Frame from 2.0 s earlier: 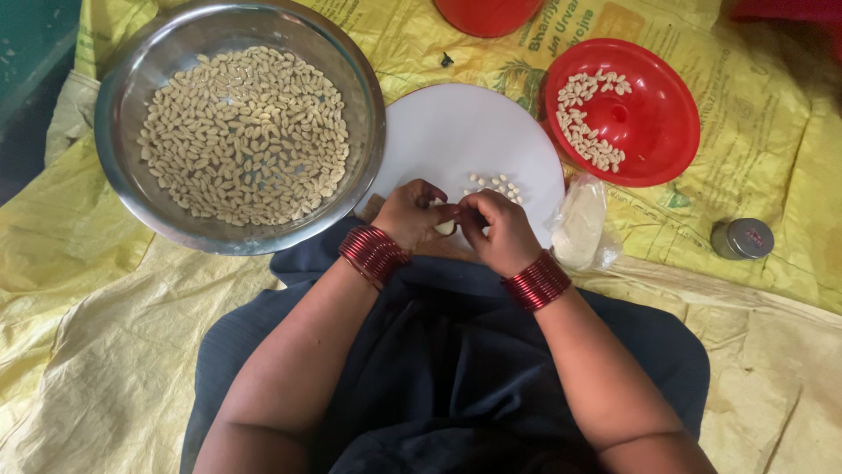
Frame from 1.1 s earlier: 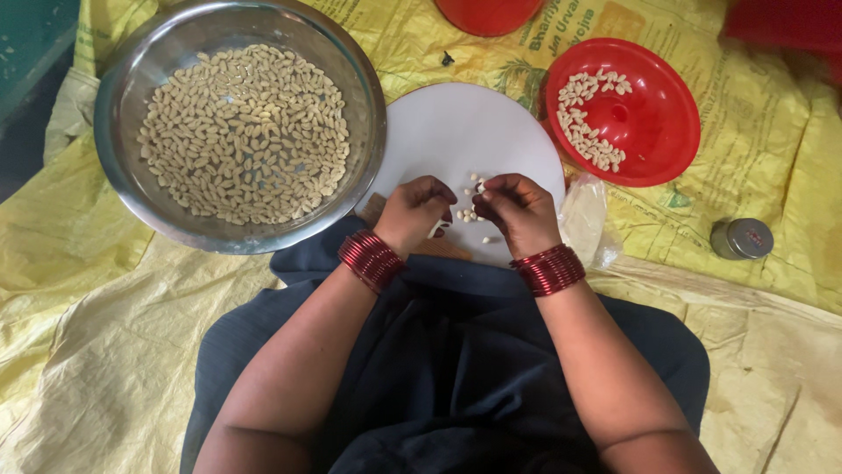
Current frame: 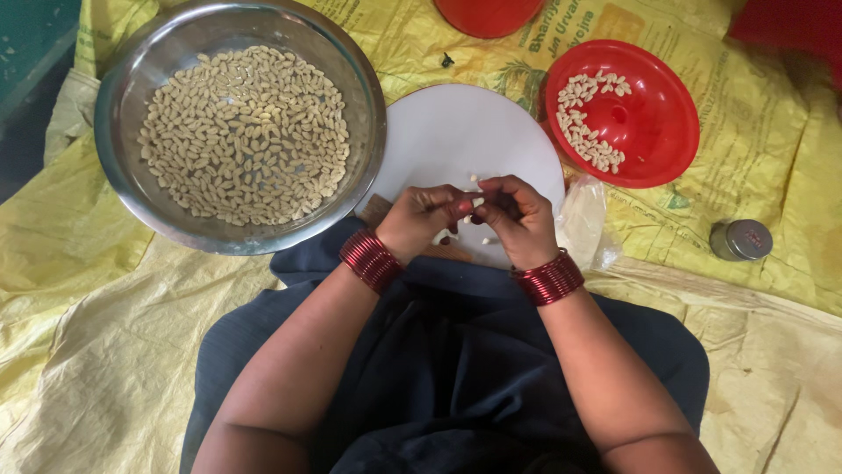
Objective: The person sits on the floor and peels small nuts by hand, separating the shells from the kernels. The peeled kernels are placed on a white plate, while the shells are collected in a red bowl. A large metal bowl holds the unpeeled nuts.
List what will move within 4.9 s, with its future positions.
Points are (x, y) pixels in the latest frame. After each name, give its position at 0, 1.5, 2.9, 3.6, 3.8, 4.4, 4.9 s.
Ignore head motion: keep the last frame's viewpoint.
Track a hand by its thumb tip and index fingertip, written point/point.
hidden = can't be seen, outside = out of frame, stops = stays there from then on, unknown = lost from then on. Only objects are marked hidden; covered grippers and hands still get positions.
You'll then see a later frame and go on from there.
pale dough lump: (442, 237) (441, 214) (448, 218) (454, 231) hidden hidden hidden
left hand: (467, 204)/(476, 211) (451, 213)/(453, 188) (458, 220)/(456, 211) (450, 225)/(461, 219) (455, 191)/(450, 197) (459, 203)/(461, 189) (464, 202)/(464, 194)
right hand: (479, 208)/(481, 188) (499, 207)/(507, 207) (468, 206)/(471, 201) (490, 203)/(475, 194) (480, 204)/(471, 197) (473, 205)/(471, 193) (484, 202)/(479, 196)

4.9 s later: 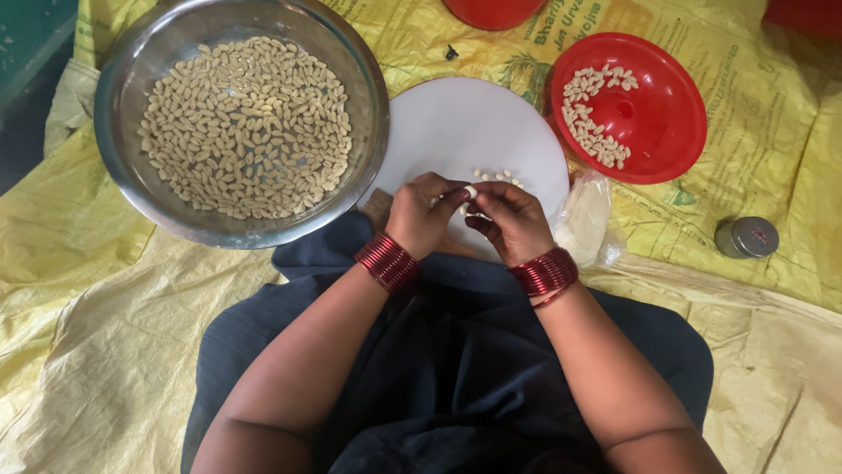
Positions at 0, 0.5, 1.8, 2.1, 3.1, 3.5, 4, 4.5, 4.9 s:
pale dough lump: hidden (438, 233) (430, 196) (431, 198) (431, 199) (432, 200) (429, 197) hidden hidden
small white nut: (471, 191) (474, 200) (484, 190) (468, 197) (501, 175) (498, 179) hidden hidden hidden
left hand: (465, 196)/(465, 189) (468, 202)/(473, 208) (463, 203)/(463, 189) (464, 205)/(466, 188) (462, 204)/(469, 194) (464, 206)/(469, 198) (467, 202)/(460, 204) (457, 189)/(456, 197) (457, 193)/(459, 193)
right hand: (485, 197)/(479, 190) (473, 214)/(475, 178) (487, 194)/(483, 183) (477, 201)/(474, 196) (511, 178)/(499, 170) (509, 176)/(497, 171) (541, 167)/(538, 166) (514, 194)/(521, 201) (503, 226)/(505, 225)

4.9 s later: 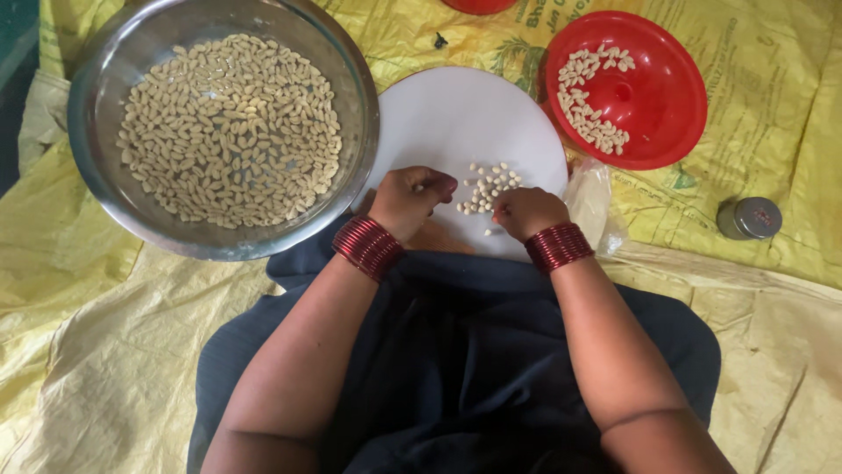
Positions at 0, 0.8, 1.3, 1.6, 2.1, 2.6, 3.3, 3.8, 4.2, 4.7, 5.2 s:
pale dough lump: hidden (438, 212) (442, 221) (442, 222) (467, 230) (430, 225) hidden hidden hidden (434, 232) (426, 234)
small white nut: hidden hidden hidden hidden (485, 187) (465, 186) (463, 188) (463, 188) (463, 188) (472, 190) (466, 198)
left hand: (449, 186)/(452, 186) (434, 178)/(445, 192) (439, 193)/(449, 188) (444, 196)/(447, 190) (467, 211)/(475, 211) (457, 197)/(459, 184) (451, 198)/(454, 191) (457, 203)/(458, 192) (458, 194)/(457, 178) (466, 192)/(467, 197) (456, 194)/(456, 198)
right hand: (498, 218)/(500, 217) (482, 227)/(481, 216) (449, 212)/(453, 206) (448, 214)/(455, 199) (485, 183)/(488, 176) (474, 190)/(475, 177) (478, 186)/(468, 179) (473, 194)/(469, 185) (479, 193)/(475, 182) (474, 198)/(478, 188) (457, 207)/(454, 182)

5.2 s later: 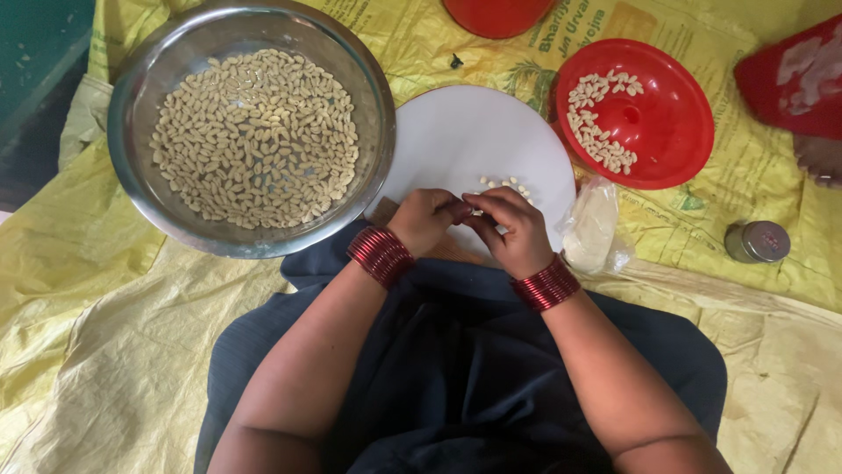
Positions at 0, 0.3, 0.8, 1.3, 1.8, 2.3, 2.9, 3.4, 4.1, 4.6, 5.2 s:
pale dough lump: (436, 245) (432, 246) (436, 245) (432, 243) (429, 241) (444, 222) (444, 249) (436, 244) hidden hidden (447, 255)
small white nut: (476, 211) (477, 208) (501, 195) (524, 182) hidden hidden hidden hidden hidden hidden hidden
left hand: (466, 206)/(466, 210) (466, 208)/(466, 213) (460, 197)/(465, 217) (467, 205)/(471, 199) (459, 187)/(461, 211) (434, 173)/(448, 191) (431, 162)/(440, 188) (465, 200)/(475, 188) (466, 208)/(467, 202) (472, 210)/(474, 190) (475, 209)/(482, 207)
right hand: (467, 219)/(465, 195) (475, 212)/(473, 202) (518, 186)/(507, 186) (530, 177)/(523, 168) (528, 180)/(525, 179) (467, 213)/(466, 222) (447, 247)/(447, 259) (482, 206)/(478, 202) (481, 209)/(477, 202) (487, 208)/(483, 198) (493, 211)/(493, 199)

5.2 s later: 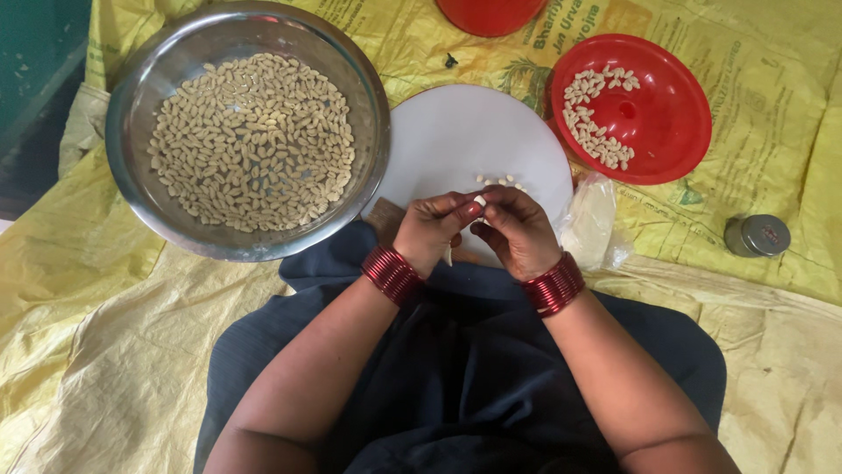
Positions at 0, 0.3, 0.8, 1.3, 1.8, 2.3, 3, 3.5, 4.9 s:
pale dough lump: (447, 255) (431, 252) (427, 252) (424, 250) (424, 249) (443, 242) (447, 226) (450, 230) (440, 212)
small white nut: (479, 200) (478, 209) (483, 207) (596, 153) hidden hidden hidden hidden hidden
small white nut: hidden hidden hidden hidden hidden (485, 198) (470, 201) (460, 203) (479, 198)
left hand: (475, 209)/(481, 207) (472, 212)/(475, 223) (468, 209)/(469, 214) (454, 195)/(466, 205) (463, 205)/(456, 213) (461, 208)/(472, 203) (450, 202)/(457, 188) (453, 208)/(468, 197) (468, 204)/(462, 185)
right hand: (492, 210)/(492, 199) (477, 218)/(480, 184) (482, 214)/(498, 194) (606, 149)/(594, 146) (511, 216)/(522, 215) (489, 209)/(485, 195) (463, 225)/(458, 226) (466, 218)/(463, 211) (483, 206)/(482, 194)

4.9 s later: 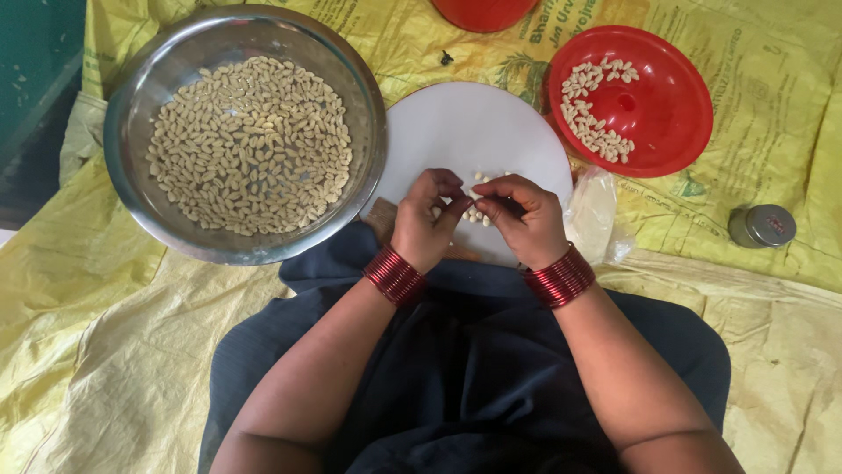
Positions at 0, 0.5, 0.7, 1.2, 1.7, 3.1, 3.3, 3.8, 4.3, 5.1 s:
pale dough lump: (437, 211) (453, 242) (459, 254) (440, 252) hidden (464, 255) hidden hidden hidden hidden
small white nut: hidden hidden hidden hidden hidden hidden (498, 213) (482, 214) (479, 219) (482, 209)
left hand: (465, 202)/(458, 183) (474, 207)/(481, 195) (478, 212)/(488, 211) (471, 213)/(473, 217) (452, 196)/(463, 215) (469, 202)/(483, 213) (489, 228)/(496, 221) (481, 222)/(485, 195) (473, 225)/(475, 215) (479, 215)/(482, 202)
right hand: (479, 204)/(478, 192) (494, 208)/(492, 194) (493, 211)/(497, 198) (476, 220)/(485, 171) (554, 170)/(545, 163) (488, 208)/(490, 203) (503, 202)/(500, 196) (499, 213)/(488, 207) (498, 206)/(491, 200) (496, 212)/(493, 202)

